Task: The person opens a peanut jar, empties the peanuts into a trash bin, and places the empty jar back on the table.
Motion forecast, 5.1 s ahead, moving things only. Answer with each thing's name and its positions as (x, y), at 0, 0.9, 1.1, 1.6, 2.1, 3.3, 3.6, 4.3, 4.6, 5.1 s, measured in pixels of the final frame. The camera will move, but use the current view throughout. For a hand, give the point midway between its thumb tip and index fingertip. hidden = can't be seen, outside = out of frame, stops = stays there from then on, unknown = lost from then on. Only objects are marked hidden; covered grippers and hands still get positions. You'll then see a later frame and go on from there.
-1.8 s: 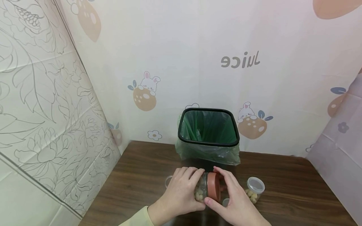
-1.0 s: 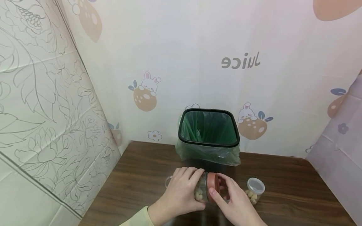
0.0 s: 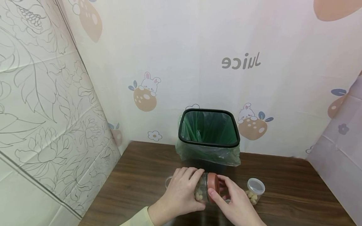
wide clear glass jar: (198, 187) (199, 187) (199, 187) (199, 187) (199, 188) (200, 182) (197, 178) (188, 170) (181, 165) (172, 162)
red-brown jar lid: (213, 187) (215, 188) (215, 188) (215, 188) (215, 188) (226, 182) (227, 182) (216, 194) (213, 198) (211, 200)
right hand: (218, 184) (216, 186) (216, 186) (216, 185) (217, 186) (229, 180) (230, 179) (218, 190) (214, 199) (212, 201)

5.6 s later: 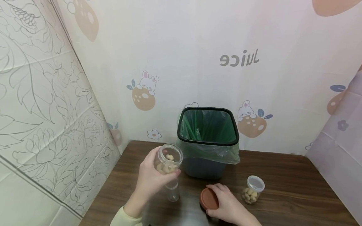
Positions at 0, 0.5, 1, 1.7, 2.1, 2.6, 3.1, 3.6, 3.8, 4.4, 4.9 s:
wide clear glass jar: (168, 159) (167, 159) (167, 159) (167, 159) (167, 159) (165, 157) (165, 156) (164, 155) (163, 153) (161, 130) (176, 113)
right hand: (212, 200) (211, 199) (210, 199) (210, 201) (217, 184) (252, 152) (243, 126) (236, 128) stops

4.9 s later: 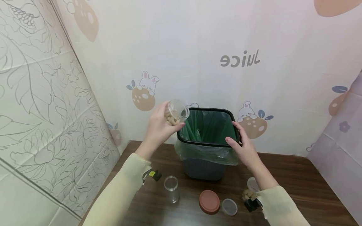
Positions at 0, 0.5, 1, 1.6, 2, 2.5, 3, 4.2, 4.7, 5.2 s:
wide clear glass jar: (176, 114) (190, 108) (195, 109) (196, 112) (199, 114) (203, 116) (204, 117) (206, 122) stops
left hand: (184, 113) (196, 107) (202, 107) (203, 110) (205, 111) (210, 114) (211, 113) (213, 118) stops

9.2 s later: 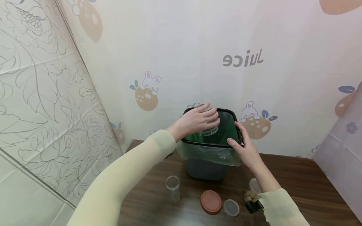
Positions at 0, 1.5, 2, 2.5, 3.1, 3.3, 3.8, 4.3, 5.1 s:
wide clear glass jar: (209, 124) (171, 123) (156, 147) (159, 164) (163, 168) stops
left hand: (217, 118) (177, 123) (163, 148) (167, 166) (170, 170) stops

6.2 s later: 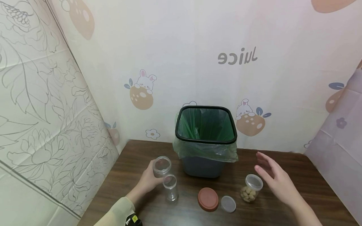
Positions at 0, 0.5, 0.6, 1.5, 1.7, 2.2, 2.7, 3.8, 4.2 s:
slim peanut jar with clear plastic lid: (251, 188) (251, 188) (251, 188) (252, 189) (253, 188) (258, 180) (255, 177) (228, 186) (224, 189)
left hand: (170, 169) (170, 169) (170, 169) (169, 170) (169, 170) (166, 167) (163, 153) (210, 178) (215, 187)
right hand: (263, 160) (260, 181) (260, 183) (257, 189) (258, 188) (263, 182) (258, 178) (230, 186) (228, 192)

